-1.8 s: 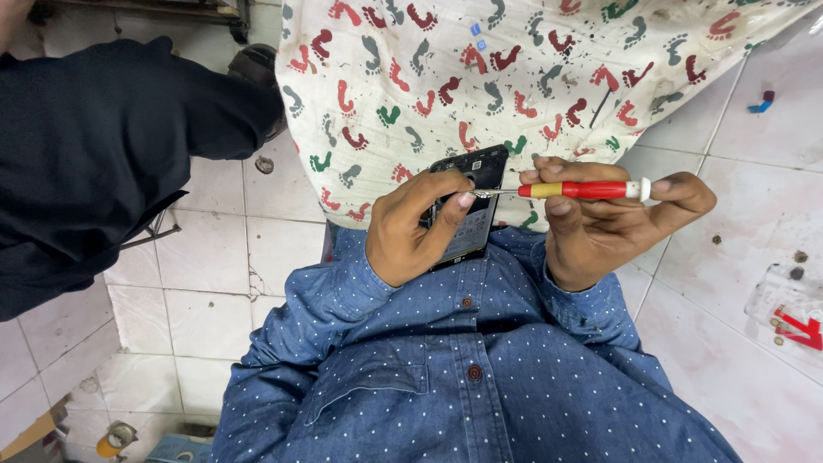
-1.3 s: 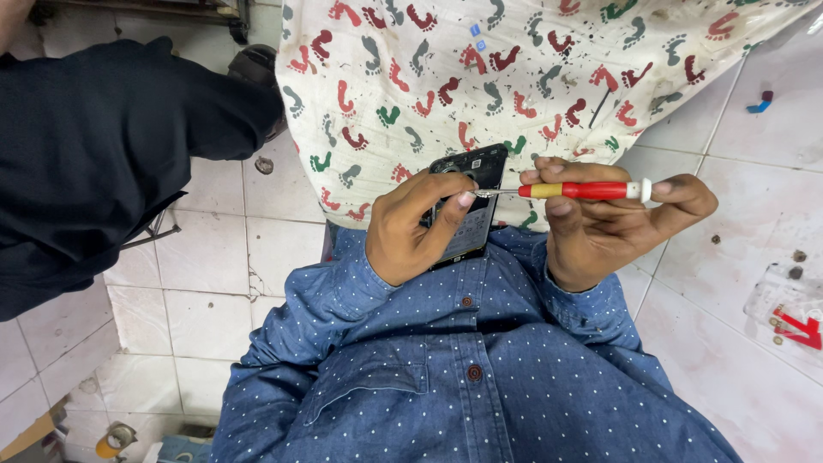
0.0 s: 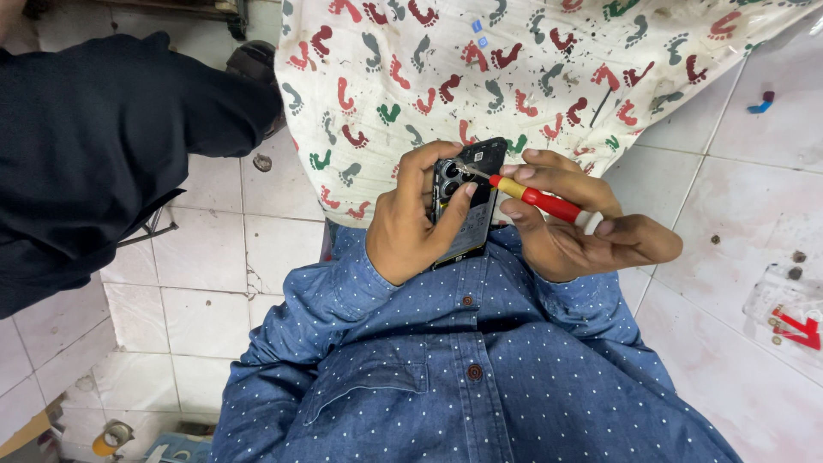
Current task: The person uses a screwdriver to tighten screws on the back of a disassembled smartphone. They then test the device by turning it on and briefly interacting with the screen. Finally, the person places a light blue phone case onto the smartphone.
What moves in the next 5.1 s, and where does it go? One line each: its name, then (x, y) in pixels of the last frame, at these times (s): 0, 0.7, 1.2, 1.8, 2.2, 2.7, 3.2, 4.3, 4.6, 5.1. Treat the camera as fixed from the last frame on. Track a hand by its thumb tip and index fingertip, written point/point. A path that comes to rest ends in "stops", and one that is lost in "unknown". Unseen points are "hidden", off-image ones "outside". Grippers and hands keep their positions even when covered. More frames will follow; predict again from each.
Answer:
black smartphone with back cover removed: (463, 205) (462, 203) (464, 205) (465, 205) (465, 203) (464, 202) (463, 203) (466, 205) (465, 205) (440, 176)
red and yellow screwdriver: (531, 197) (544, 207) (564, 197) (549, 211) (552, 210) (528, 207) (513, 204) (502, 196) (500, 203) (611, 186)
left hand: (467, 190)/(447, 144) (461, 184)/(453, 144) (464, 192)/(462, 179) (465, 195)/(464, 184) (469, 195)/(457, 151) (470, 192)/(451, 147) (469, 190)/(452, 145) (463, 194)/(446, 149) (467, 190)/(450, 143) (424, 134)/(421, 97)
right hand: (504, 198)/(598, 207) (519, 229)/(573, 197) (553, 197)/(642, 205) (540, 213)/(623, 221) (531, 210)/(618, 210) (515, 229)/(588, 229) (496, 223)/(586, 222) (482, 195)/(577, 191) (481, 201)/(556, 213) (589, 182)/(697, 194)

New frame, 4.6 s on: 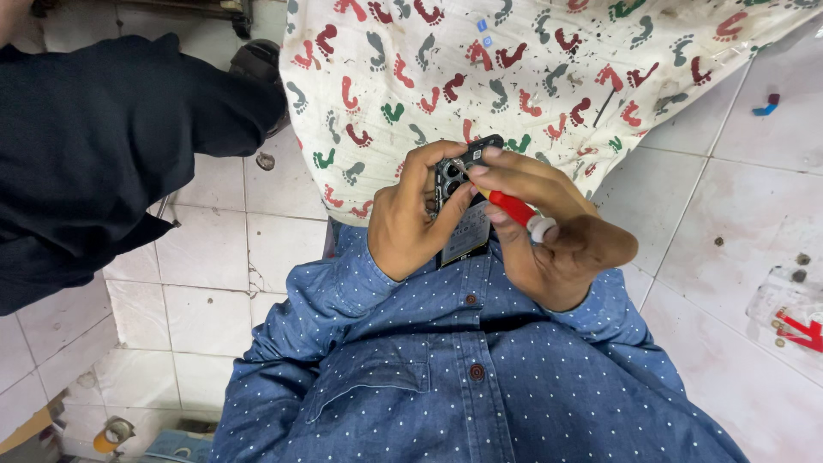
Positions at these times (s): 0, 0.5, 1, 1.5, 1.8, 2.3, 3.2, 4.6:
black smartphone with back cover removed: (467, 203) (441, 174) (383, 183) (373, 211) (369, 214) (364, 220) (347, 217) (357, 208)
red and yellow screwdriver: (502, 201) (614, 184) (483, 188) (472, 209) (467, 211) (469, 211) (452, 231) (474, 195)
left hand: (469, 188)/(452, 140) (425, 132)/(422, 95) (287, 135)/(420, 94) (323, 162)/(386, 167) (372, 159)/(387, 173) (374, 189)/(383, 188) (226, 206)/(349, 193) (259, 207)/(370, 166)
right hand: (482, 198)/(557, 210) (592, 179)/(701, 191) (458, 220)/(457, 182) (434, 247)/(441, 197) (427, 253)/(433, 203) (423, 260)/(434, 215) (414, 261)/(424, 230) (434, 225)/(442, 190)

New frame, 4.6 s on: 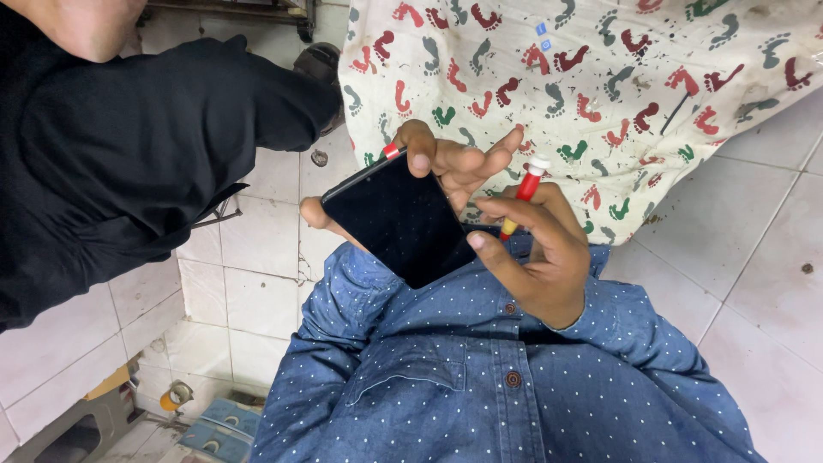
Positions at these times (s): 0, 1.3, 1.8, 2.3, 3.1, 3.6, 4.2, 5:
black smartphone with back cover removed: (400, 219) (408, 204) (400, 196) (394, 195) (403, 196) (473, 177) (493, 196) (504, 207)
red and yellow screwdriver: (518, 208) (475, 242) (478, 254) (467, 259) (507, 238) (519, 202) (558, 201) (622, 183)
left hand: (308, 214)/(415, 178) (327, 161)/(440, 142) (316, 144)/(429, 123) (305, 141)/(418, 116) (327, 154)/(429, 119) (457, 117)/(450, 91) (456, 134)/(501, 114) (526, 219)/(522, 197)
right hand: (475, 237)/(485, 202) (451, 267)/(438, 246) (452, 280)/(437, 260) (442, 284)/(426, 264) (469, 260)/(464, 240) (492, 222)/(507, 219) (535, 220)/(530, 207) (598, 195)/(714, 169)

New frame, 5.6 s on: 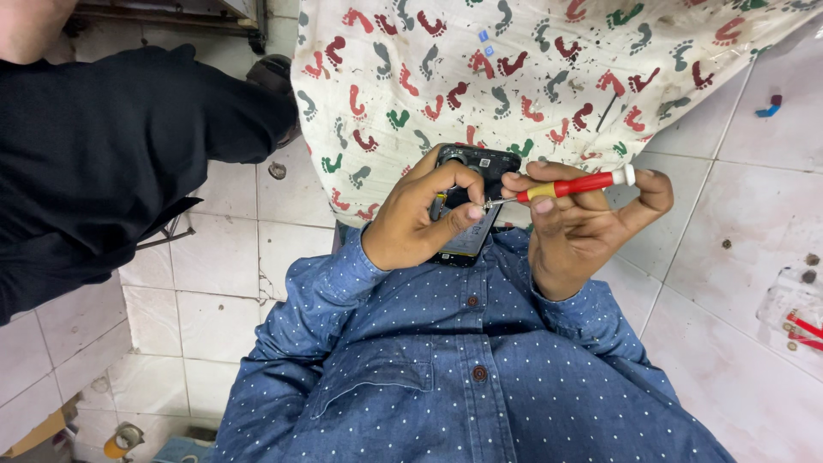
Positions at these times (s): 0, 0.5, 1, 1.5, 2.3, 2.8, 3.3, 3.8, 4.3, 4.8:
black smartphone with back cover removed: (471, 203) (471, 204) (469, 202) (468, 202) (467, 204) (466, 204) (451, 198) stops
red and yellow screwdriver: (561, 188) (574, 214) (567, 217) (569, 216) (572, 213) (564, 210) (566, 192) (541, 181) (522, 186) (505, 184)
left hand: (481, 213)/(471, 199) (472, 211)/(465, 203) (473, 209)/(466, 200) (471, 205)/(465, 197) (470, 206)/(463, 200) (472, 206)/(465, 200) (458, 176)/(468, 133) (443, 160)/(469, 134) (458, 175)/(467, 129) (453, 171)/(460, 127)
right hand: (541, 195)/(628, 175) (552, 214)/(653, 213) (547, 208)/(638, 221) (548, 209)/(638, 220) (551, 213)/(640, 215) (545, 206)/(633, 207) (546, 188)/(622, 206) (523, 181)/(593, 193) (503, 187)/(566, 195) (499, 190)/(553, 195)

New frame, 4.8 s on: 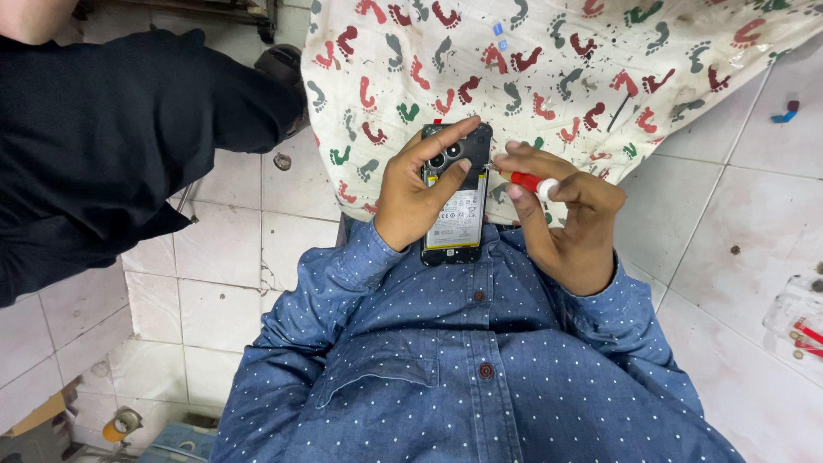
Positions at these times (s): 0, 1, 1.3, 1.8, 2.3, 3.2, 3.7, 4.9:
black smartphone with back cover removed: (455, 194) (453, 193) (457, 196) (467, 201) (471, 200) stops
red and yellow screwdriver: (518, 179) (518, 198) (544, 193) (574, 199) (590, 220) (575, 239) (570, 226) (540, 190)
left hand: (464, 165)/(473, 120) (462, 169)/(475, 142) (466, 179)/(486, 151) (484, 197)/(491, 183) (490, 201)/(493, 189) (492, 198)/(495, 198) (489, 196)/(495, 190) (474, 180)/(470, 131)
right hand: (511, 185)/(567, 191) (501, 200)/(566, 213) (524, 191)/(603, 205) (564, 203)/(647, 209) (591, 220)/(682, 233) (624, 269)/(587, 236) (555, 231)/(650, 243) (527, 188)/(611, 207)

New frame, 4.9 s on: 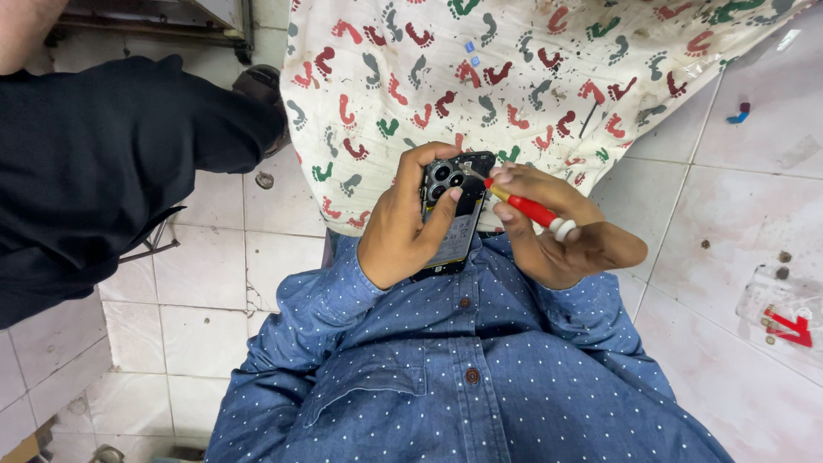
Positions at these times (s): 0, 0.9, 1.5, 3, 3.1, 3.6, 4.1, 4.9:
red and yellow screwdriver: (514, 201) (495, 192) (502, 193) (529, 206) (528, 208) (529, 206) (546, 216) (535, 184)
left hand: (453, 193)/(445, 146) (450, 191)/(442, 150) (453, 195)/(446, 155) (453, 194)/(448, 189) (451, 193)/(448, 188) (453, 196)/(449, 191) (448, 193)/(445, 186) (453, 190)/(439, 143)
right hand: (502, 199)/(580, 214) (479, 201)/(534, 224) (477, 196)/(501, 170) (522, 213)/(593, 225) (523, 214)/(594, 224) (521, 212)/(591, 224) (543, 218)/(619, 229) (520, 182)/(608, 192)

